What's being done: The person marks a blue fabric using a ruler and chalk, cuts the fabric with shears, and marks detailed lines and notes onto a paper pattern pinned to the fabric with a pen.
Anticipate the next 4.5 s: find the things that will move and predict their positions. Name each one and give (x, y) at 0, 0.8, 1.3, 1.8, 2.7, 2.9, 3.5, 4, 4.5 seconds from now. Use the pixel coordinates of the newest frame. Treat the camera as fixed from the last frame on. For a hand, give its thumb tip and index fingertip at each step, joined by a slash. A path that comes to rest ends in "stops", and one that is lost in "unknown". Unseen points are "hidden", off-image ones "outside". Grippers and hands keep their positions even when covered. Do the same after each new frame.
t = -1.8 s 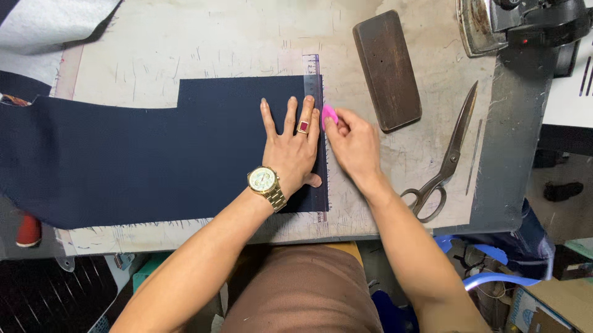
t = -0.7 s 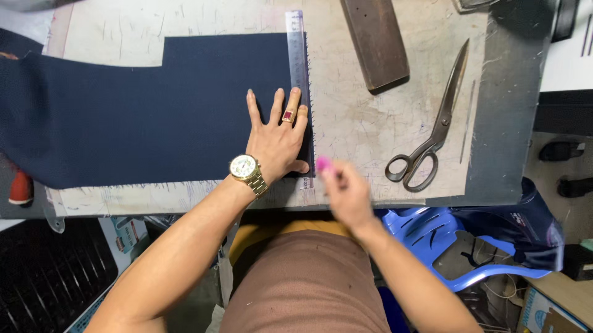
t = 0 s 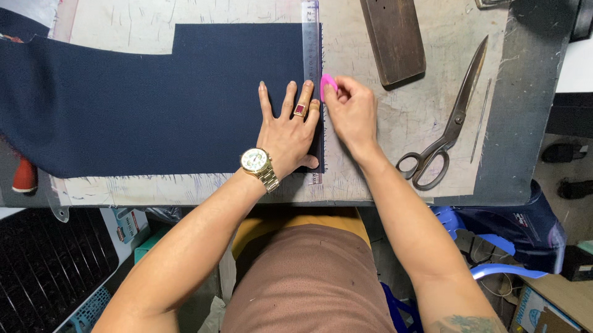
navy blue fabric panel: (158, 111) (158, 111) (158, 111) (158, 111) (158, 111) (158, 111) (176, 108) stops
clear plastic ruler: (313, 91) (311, 83) (311, 88) (343, 100) (357, 115) stops
pink tailor's chalk: (328, 85) (332, 131) (328, 138) (373, 176) stops
large metal tailor's shears: (454, 126) (454, 126) (454, 126) (454, 126) (352, 246) (335, 248) (330, 225) (324, 221) (323, 221)
left hand: (312, 169)/(315, 103) (313, 168)/(314, 103) (316, 165)/(313, 98) (341, 177)/(344, 116) (276, 167)/(275, 156) (291, 179)/(289, 162) (310, 170)/(313, 170) stops
right hand: (326, 90)/(325, 90) (331, 136)/(330, 133) (324, 140)/(322, 151) (401, 169)/(407, 164) (344, 274)/(345, 277) (334, 275)/(328, 274) (322, 264)/(322, 246) (313, 260)/(315, 243) (311, 259)/(314, 242)

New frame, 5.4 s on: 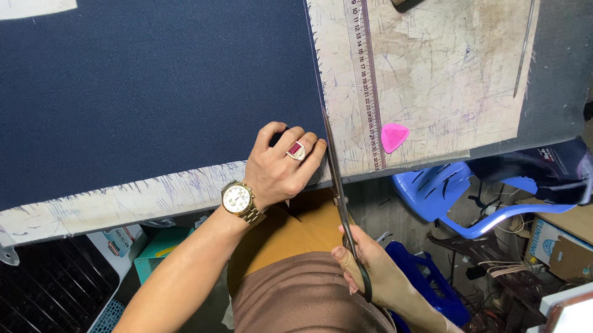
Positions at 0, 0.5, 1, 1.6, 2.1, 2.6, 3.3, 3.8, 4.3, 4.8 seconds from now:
navy blue fabric panel: (120, 94) (123, 91) (112, 90) (112, 90) (112, 85) (108, 85) (106, 84) (111, 85) stops
large metal tailor's shears: (340, 203) (341, 202) (337, 177) (337, 176) (334, 152) (332, 147) (328, 117) (328, 111) (322, 83) (320, 67)
left hand: (315, 147)/(321, 143) (315, 145)/(321, 142) (317, 144)/(320, 144) (318, 145)/(321, 144) (307, 143)/(314, 141) (307, 144)/(314, 142) (303, 144)/(306, 142) (299, 141)/(301, 140) (299, 139)/(303, 142) (294, 138)/(301, 144)
right hand: (334, 250)/(332, 232) (334, 250)/(333, 237) (329, 225)/(328, 205) (327, 222)/(329, 214) (323, 203)/(323, 187) (321, 197)/(323, 192) (315, 173)/(320, 174) (318, 169)/(321, 168) (308, 139)/(311, 147) (306, 123)/(311, 134)

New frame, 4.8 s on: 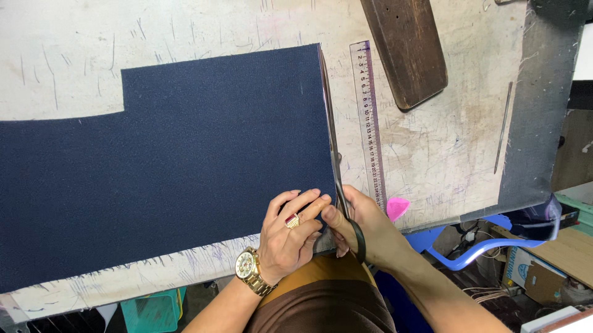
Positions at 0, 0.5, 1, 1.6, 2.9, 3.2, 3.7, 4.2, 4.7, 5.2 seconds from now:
navy blue fabric panel: (139, 174) (141, 175) (141, 174) (142, 183) (142, 183) (142, 183) (158, 192) (180, 195) (137, 266) (134, 210)
clear plastic ruler: (371, 134) (371, 134) (371, 134) (371, 134) (407, 193) (443, 236) (443, 236) (443, 236) (443, 236) (389, 119)
large metal tailor's shears: (336, 163) (336, 157) (336, 153) (417, 170) (482, 109) stops
left hand: (313, 225)/(318, 227) (315, 224)/(317, 227) (314, 226)/(319, 227) (333, 164)/(332, 147) (258, 307)/(254, 296) (296, 263)/(295, 257) (279, 265)/(271, 252) (35, 292)/(38, 260) outside (111, 197)/(108, 184)
right hand: (323, 209)/(324, 211) (324, 204)/(326, 209) (321, 197)/(324, 204) (393, 203)/(394, 204) (382, 177)/(379, 164) (372, 175)/(372, 148) (300, 195)/(313, 154) (456, 232)/(451, 223) (410, 183)/(410, 184) (392, 158)/(409, 141)

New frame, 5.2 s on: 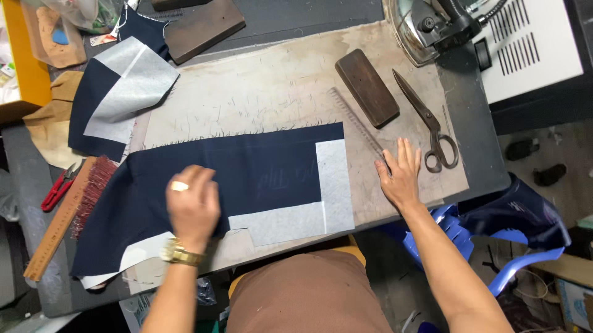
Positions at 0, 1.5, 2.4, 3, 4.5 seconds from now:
navy blue fabric panel: (222, 190) (248, 186) (265, 175) (247, 183) (247, 183)
clear plastic ruler: (364, 131) (334, 85) (334, 85) (290, 82) (207, 73)
left hand: (211, 182)/(212, 172) (154, 196)/(147, 182) (115, 215)/(109, 207) (68, 112)/(69, 104) (161, 84)/(153, 89)
right hand: (376, 159)/(385, 148) (331, 163)/(336, 145) (344, 156)/(348, 146) (276, 90)/(277, 81) (337, 12)/(318, 25)

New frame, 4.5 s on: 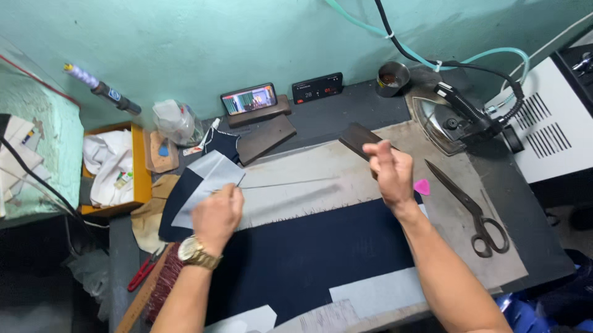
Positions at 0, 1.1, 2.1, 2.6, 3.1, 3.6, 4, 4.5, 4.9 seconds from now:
clear plastic ruler: (273, 184) outside (342, 325) (342, 318) stops
blue ballpoint pen: hidden (399, 250) (357, 299) (371, 299) (368, 302) (364, 299) (361, 300) (360, 302) (354, 295)
left hand: (238, 193)/(231, 196) outside (342, 311)/(328, 301) (354, 326)/(337, 299) stops
right hand: (379, 144)/(362, 148) (390, 252)/(385, 247) (354, 317)/(349, 300) (366, 302)/(363, 296) (359, 302)/(359, 300) (355, 299)/(354, 298) (354, 300)/(352, 301) (349, 304)/(347, 303) (347, 300)/(343, 299)

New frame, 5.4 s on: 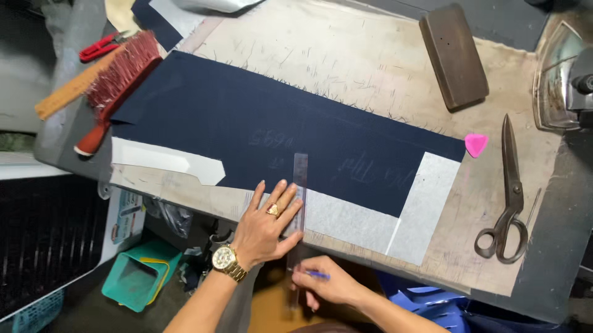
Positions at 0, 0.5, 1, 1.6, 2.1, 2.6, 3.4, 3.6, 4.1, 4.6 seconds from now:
clear plastic ruler: (297, 231) (237, 205) (234, 204) (234, 200) (233, 201) (280, 202) (309, 211) stops
blue ballpoint pen: (311, 273) (343, 245) (349, 227) (347, 227) (343, 228) (357, 231) (345, 224) (350, 224) (352, 230) (354, 228)
left hand: (303, 231)/(300, 197) (278, 210)/(287, 192) (282, 209)/(287, 200) (282, 206)/(289, 197) (281, 206)/(289, 197) (279, 204)/(289, 186) (315, 231)/(312, 194) stops
right hand: (291, 281)/(295, 288) (321, 235)/(314, 235) (334, 215)/(332, 215) (333, 215)/(332, 212) (328, 214)/(325, 213) (342, 213)/(338, 217) (334, 217)/(334, 207) (339, 217)/(340, 203) (340, 223)/(342, 213) (342, 219)/(341, 216)

